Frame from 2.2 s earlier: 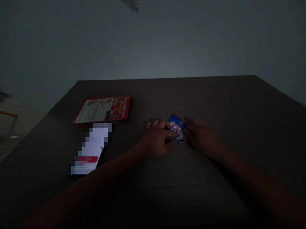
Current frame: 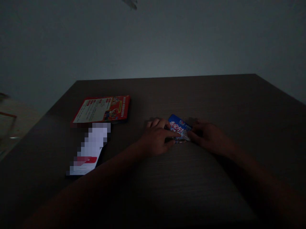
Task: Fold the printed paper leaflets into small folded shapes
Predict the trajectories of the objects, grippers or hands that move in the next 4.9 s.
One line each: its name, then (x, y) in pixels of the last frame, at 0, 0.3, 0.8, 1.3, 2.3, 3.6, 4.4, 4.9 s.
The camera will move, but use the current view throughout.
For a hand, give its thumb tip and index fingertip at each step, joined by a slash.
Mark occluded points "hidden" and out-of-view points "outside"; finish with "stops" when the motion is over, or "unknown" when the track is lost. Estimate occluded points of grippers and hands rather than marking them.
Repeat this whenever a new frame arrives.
folded colorful printed leaflet: (178, 129) (179, 129) (179, 130) (180, 130) (179, 130) (184, 140) (181, 138) (181, 138)
left hand: (175, 143)/(180, 135) (176, 142)/(181, 135) (176, 142)/(182, 134) (175, 142)/(182, 135) (175, 143)/(180, 136) (179, 141)/(179, 138) (186, 154)/(178, 134) (184, 151)/(177, 134)
right hand: (188, 133)/(193, 138) (181, 140)/(186, 127) (179, 140)/(184, 126) (182, 140)/(186, 126) (198, 139)/(199, 131) (196, 129)/(192, 122) (195, 129)/(193, 127) (196, 130)/(193, 129)

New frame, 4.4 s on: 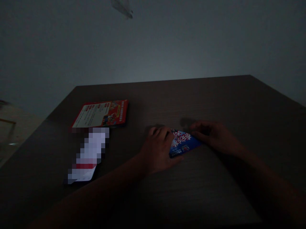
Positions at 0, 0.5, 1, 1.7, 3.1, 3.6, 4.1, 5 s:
left hand: (184, 159)/(175, 138) (181, 156)/(175, 138) (181, 155)/(175, 138) (180, 155)/(175, 138) (184, 154)/(176, 139) (179, 150)/(174, 142) (172, 147)/(169, 147) (173, 144)/(171, 141)
right hand: (192, 133)/(190, 131) (194, 134)/(191, 133) (201, 147)/(193, 136) (200, 148)/(191, 136) (190, 147)/(182, 141) (187, 147)/(180, 143) (185, 147)/(182, 147) (179, 146)/(177, 144)

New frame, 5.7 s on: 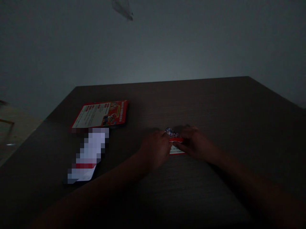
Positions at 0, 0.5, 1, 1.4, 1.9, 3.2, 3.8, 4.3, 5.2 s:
folded colorful printed leaflet: (173, 142) (172, 142) (171, 142) (171, 143) (171, 143) (171, 144) (177, 134) (178, 134) (178, 125)
left hand: (170, 143)/(168, 142) (170, 143)/(163, 144) (169, 143)/(160, 143) (165, 144)/(156, 144) (161, 146)/(152, 144) (151, 146)/(147, 144) (176, 145)/(176, 132) (170, 139)/(172, 136) (174, 138)/(171, 133)
right hand: (176, 144)/(174, 143) (175, 143)/(179, 144) (173, 142)/(181, 144) (178, 142)/(183, 144) (183, 142)/(187, 144) (186, 141)/(187, 140) (189, 134)/(191, 131) (190, 130)/(191, 124) (189, 128)/(188, 126)

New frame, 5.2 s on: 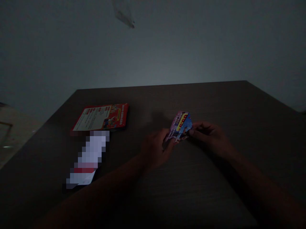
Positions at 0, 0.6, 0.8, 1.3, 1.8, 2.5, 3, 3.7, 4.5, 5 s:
folded colorful printed leaflet: (179, 128) (185, 147) (185, 150) (178, 141) stops
left hand: (174, 141)/(172, 136) (174, 144)/(180, 137) (177, 151)/(176, 150) (173, 149)/(171, 148) (174, 150)/(172, 149) (177, 146)/(172, 144) (172, 146)/(164, 147) (164, 148)/(158, 148) (160, 148)/(154, 145) (163, 148)/(168, 142)
right hand: (189, 132)/(188, 129) (186, 134)/(184, 126) (185, 136)/(183, 128) (181, 153)/(177, 141) (183, 148)/(179, 148) (181, 145)/(179, 142) (184, 145)/(185, 143) (193, 146)/(198, 148) (200, 146)/(194, 136) (194, 143)/(190, 139)

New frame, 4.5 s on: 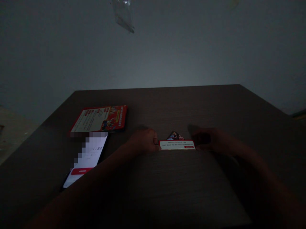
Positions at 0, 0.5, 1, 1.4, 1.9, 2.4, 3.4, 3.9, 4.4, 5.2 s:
folded colorful printed leaflet: (176, 142) (178, 143) (180, 144) (178, 143) (179, 141) (178, 138) (179, 135) (179, 134) (179, 135) (179, 136)
left hand: (159, 150)/(153, 146) (162, 149)/(167, 143) (173, 150)/(173, 144) (173, 149)/(172, 144) (175, 150)/(173, 141) (175, 145)/(173, 139) stops
right hand: (197, 147)/(192, 137) (192, 144)/(188, 140) (187, 143)/(183, 140) (188, 143)/(185, 139) (187, 139)/(186, 134) (191, 130)/(190, 123) (187, 134)/(187, 121) (188, 134)/(186, 121) (187, 136)/(187, 121) (186, 137)/(186, 125)

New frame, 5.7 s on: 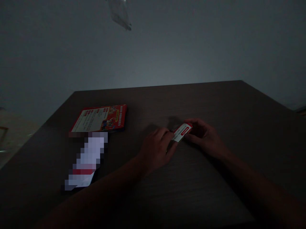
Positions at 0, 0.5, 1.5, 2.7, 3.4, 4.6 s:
left hand: (176, 143)/(176, 137) (176, 143)/(177, 138) (170, 144)/(174, 137) (170, 143)/(171, 138) (173, 142)/(172, 142) (180, 145)/(170, 125)
right hand: (185, 136)/(185, 123) (182, 137)/(182, 124) (182, 138)/(181, 125) (182, 138)/(181, 126) (180, 140)/(180, 128) (181, 137)/(177, 132)

